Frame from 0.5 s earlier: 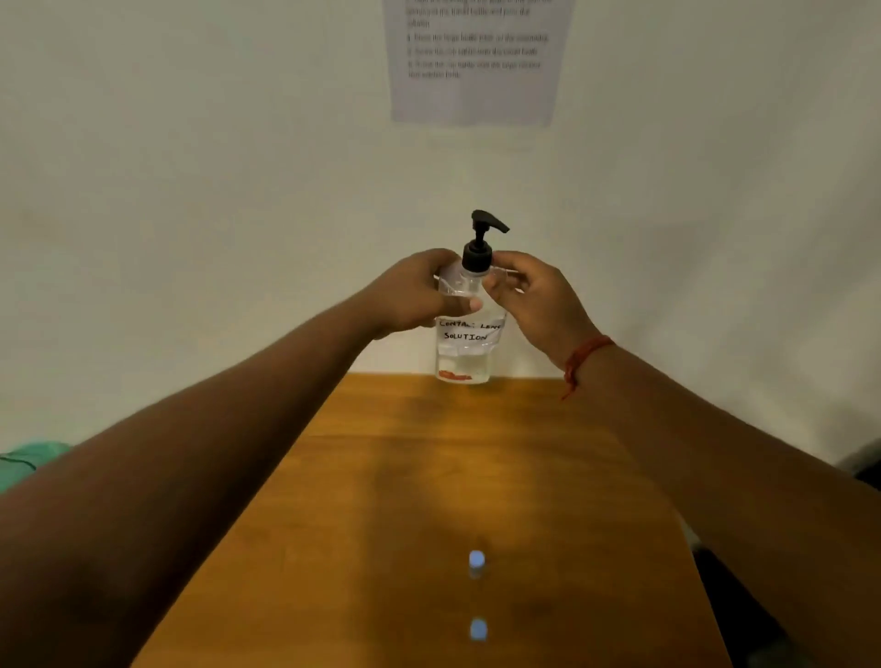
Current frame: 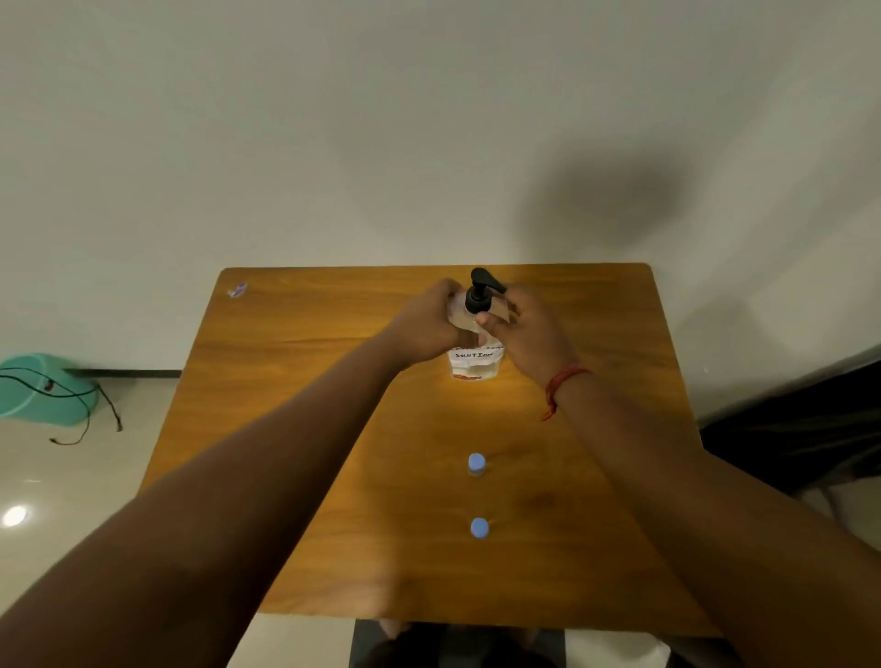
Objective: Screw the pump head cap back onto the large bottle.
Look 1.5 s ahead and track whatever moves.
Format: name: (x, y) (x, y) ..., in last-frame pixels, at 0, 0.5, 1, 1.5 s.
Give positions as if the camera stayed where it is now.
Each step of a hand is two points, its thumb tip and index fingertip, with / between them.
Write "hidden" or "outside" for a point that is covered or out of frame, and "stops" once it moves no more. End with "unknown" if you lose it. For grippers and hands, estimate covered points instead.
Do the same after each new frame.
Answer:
large clear bottle with black pump: (476, 335) (478, 367) stops
left hand: (485, 341)/(468, 300) (483, 377)/(468, 336) (478, 387)/(470, 342) (471, 395)/(449, 334)
right hand: (478, 314)/(478, 293) (479, 354)/(479, 330) (477, 362)/(479, 335) (485, 365)/(487, 328)

